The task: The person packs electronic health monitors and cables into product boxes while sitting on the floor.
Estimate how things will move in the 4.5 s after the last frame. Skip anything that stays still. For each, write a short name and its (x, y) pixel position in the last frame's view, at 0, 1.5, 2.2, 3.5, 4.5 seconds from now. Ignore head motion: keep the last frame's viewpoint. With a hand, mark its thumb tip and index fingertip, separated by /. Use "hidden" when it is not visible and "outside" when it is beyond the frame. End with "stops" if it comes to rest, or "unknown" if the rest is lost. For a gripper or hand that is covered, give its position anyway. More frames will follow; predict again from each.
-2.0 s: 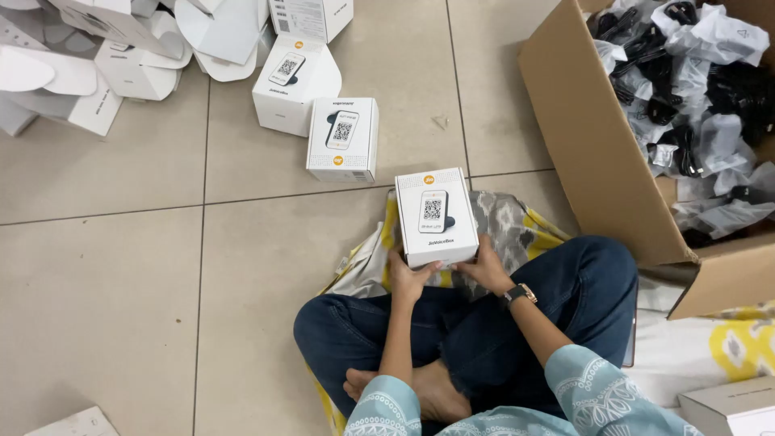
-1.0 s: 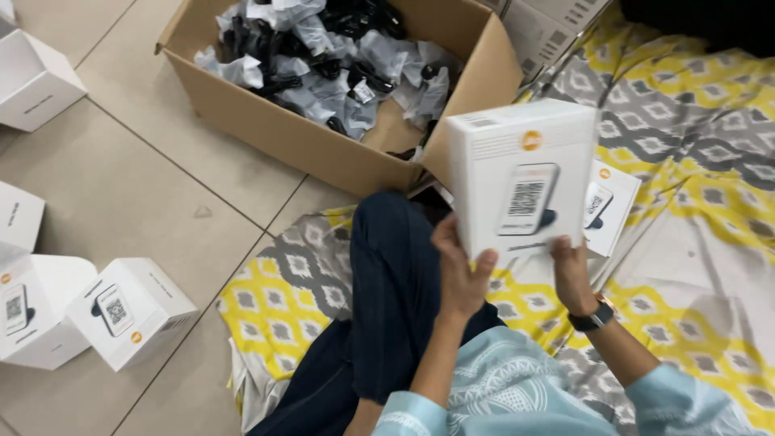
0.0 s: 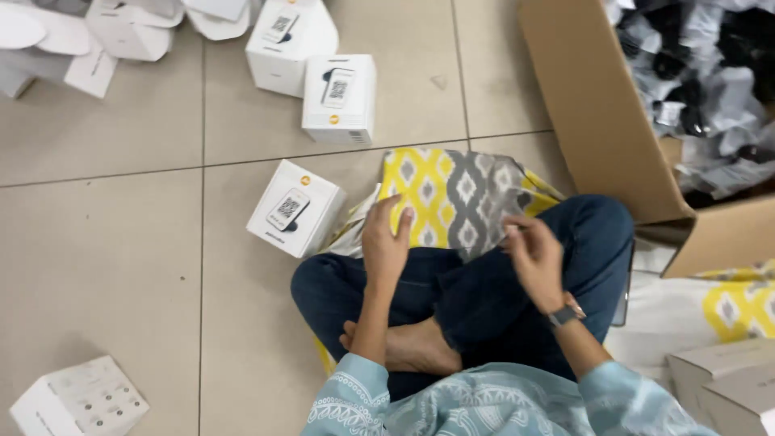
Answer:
white product box with QR code picture: (295, 208) (447, 221) (427, 200) (447, 204) (449, 201)
left hand: (409, 211)/(398, 197) (409, 224)/(399, 230) (422, 236)/(394, 230) (447, 280)/(444, 245) (426, 118)/(414, 89)
right hand: (511, 231)/(508, 221) (460, 223)/(455, 225) (441, 237)/(437, 237) (463, 264)/(458, 267) (444, 272)/(453, 229)

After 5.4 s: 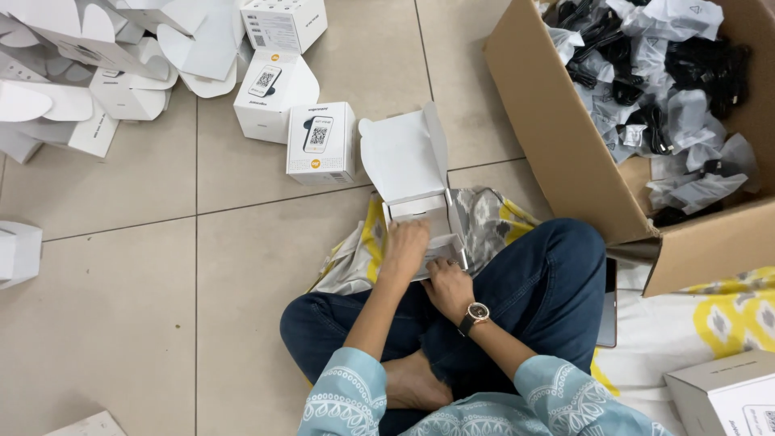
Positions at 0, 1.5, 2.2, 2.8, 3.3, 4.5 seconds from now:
coiled black cable: hidden hidden hidden hidden (598, 221) (453, 213)
left hand: (420, 244)/(421, 229) (426, 255)/(426, 248) (475, 233)/(487, 212) (646, 186)/(633, 167) (649, 188)/(645, 165) (448, 244)/(445, 236)
right hand: (424, 283)/(431, 269) (427, 280)/(432, 273) (443, 286)/(444, 271) (663, 118)/(689, 97) (654, 127)/(674, 104) (447, 232)/(450, 222)

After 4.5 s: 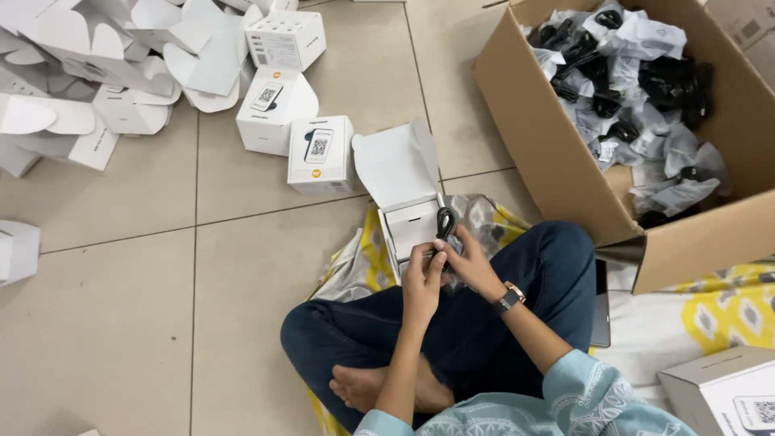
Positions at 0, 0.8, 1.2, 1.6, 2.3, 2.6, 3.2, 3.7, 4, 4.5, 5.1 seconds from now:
coiled black cable: (443, 228) (420, 240) (420, 240) (420, 240) (420, 240) (420, 240) (420, 240) (420, 240) (420, 240) (420, 240) hidden
small accessory in translucent plastic bag: (454, 257) (437, 273) (413, 283) (435, 274) (420, 275) (419, 274) (414, 244) (416, 238) (416, 236) (413, 237) hidden
left hand: (441, 254)/(439, 247) (446, 301)/(419, 267) (425, 291)/(395, 274) (442, 304)/(422, 289) (431, 295)/(411, 258) (433, 295)/(412, 260) (421, 256)/(409, 231) (419, 253)/(415, 225) (419, 247)/(402, 223) (424, 252)/(413, 244) (403, 233)/(399, 236)
right hand: (441, 243)/(443, 234) (440, 238)/(418, 240) (426, 254)/(416, 247) (438, 254)/(431, 259) (424, 262)/(426, 266) (424, 253)/(425, 247) (428, 274)/(431, 251) (429, 274)/(432, 252) (430, 274)/(432, 251) (428, 272)/(452, 229) (425, 277)/(446, 228)

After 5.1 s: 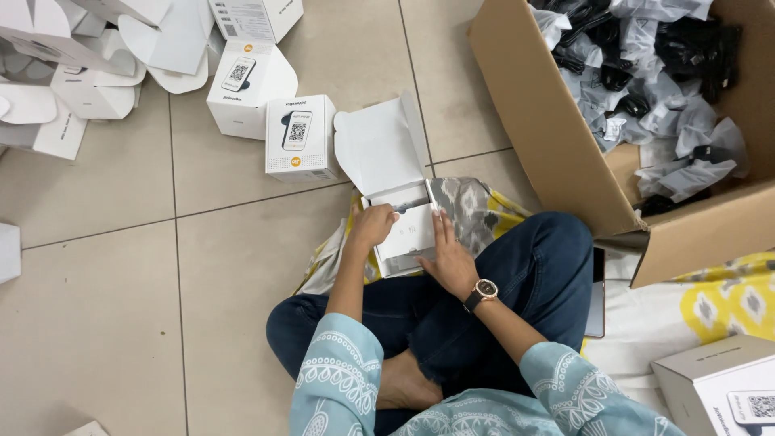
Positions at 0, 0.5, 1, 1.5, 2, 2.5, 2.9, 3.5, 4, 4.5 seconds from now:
white product box with QR code picture: (400, 212) (400, 210) (400, 210) (401, 206) (417, 218) (416, 223) (406, 231) (419, 228) stops
left hand: (395, 214)/(392, 218) (407, 244)/(408, 212) (418, 222)/(397, 207) (389, 224)/(361, 203) (403, 256)/(391, 244) (412, 280)/(394, 253) (377, 239)/(337, 212) (414, 256)/(389, 250) (422, 275)/(401, 260) (426, 274)/(404, 259)
right hand: (418, 261)/(439, 210) (426, 259)/(439, 208) (425, 259)/(437, 209) (424, 254)/(450, 205) (445, 228)/(445, 225) (431, 277)/(438, 255) (433, 213)/(434, 178) (428, 236)/(448, 237) (427, 240)/(449, 231) (426, 241)/(447, 228)

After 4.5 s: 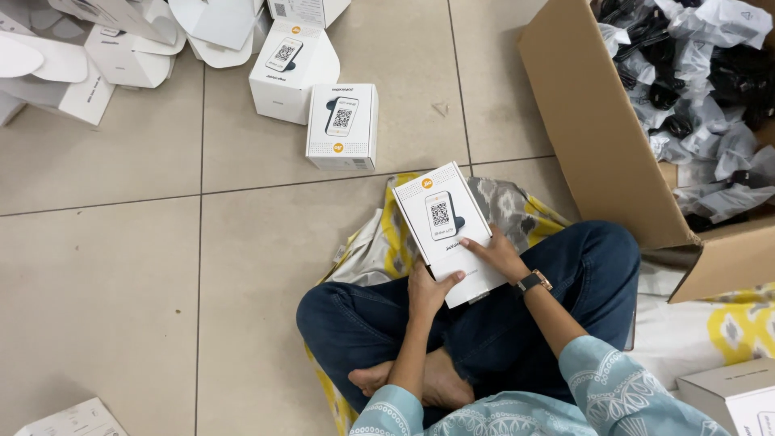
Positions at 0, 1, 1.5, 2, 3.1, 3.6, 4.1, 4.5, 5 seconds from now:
white product box with QR code picture: (446, 231) (436, 221) (428, 221) (420, 202) (708, 383) stops
white product box with QR code picture: hidden hidden hidden hidden (361, 216) (327, 215) (305, 214) (439, 219) (440, 241)
left hand: (464, 274)/(439, 257) (452, 274)/(437, 248) (448, 267)/(421, 247) (416, 247)/(414, 239) (666, 373)/(662, 350) (326, 241)/(295, 245) (310, 250)/(298, 241) (412, 238)/(385, 232) (396, 225)/(383, 205)
right hand: (463, 240)/(481, 230) (456, 265)/(475, 228) (454, 263)/(473, 235) (476, 236)/(488, 224) (733, 383)/outside (380, 234)/(389, 207) (359, 223)/(362, 209) (463, 232)/(448, 235) (519, 225)/(486, 218)

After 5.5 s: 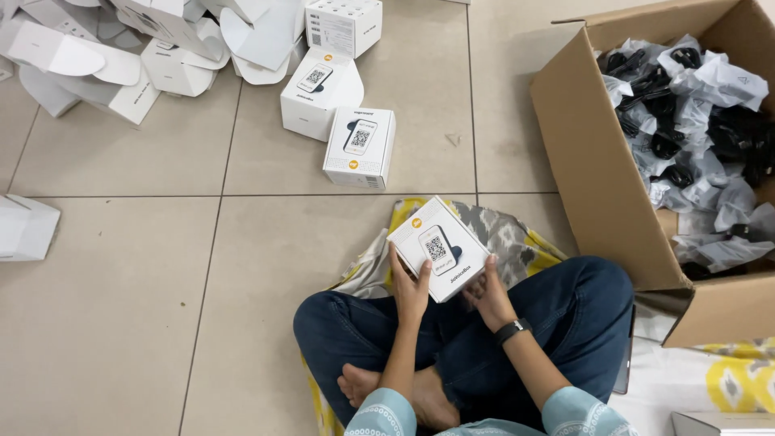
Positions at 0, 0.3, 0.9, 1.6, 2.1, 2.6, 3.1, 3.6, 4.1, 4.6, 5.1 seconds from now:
white product box with QR code picture: (438, 248) (448, 253) (445, 264) (449, 246) (462, 251) (446, 232) (451, 225) (449, 231) stops
left hand: (430, 261)/(391, 245) (430, 256)/(406, 239) (431, 263)/(419, 243) (438, 297)/(441, 283) (441, 206)/(433, 191) (450, 257)/(448, 220) (447, 266)/(447, 266) (462, 271)/(443, 273) (471, 237)/(457, 235) (472, 241)/(443, 254) (438, 266)/(442, 260)
right hand: (492, 259)/(470, 264) (496, 280)/(469, 293) (464, 305)/(444, 304) (446, 300)/(467, 268) (450, 297)/(456, 260) (452, 295)/(456, 270) (447, 293)/(454, 286) (446, 297)/(454, 288) (445, 298)/(450, 281) (444, 295)/(448, 280) (444, 297)/(449, 289)

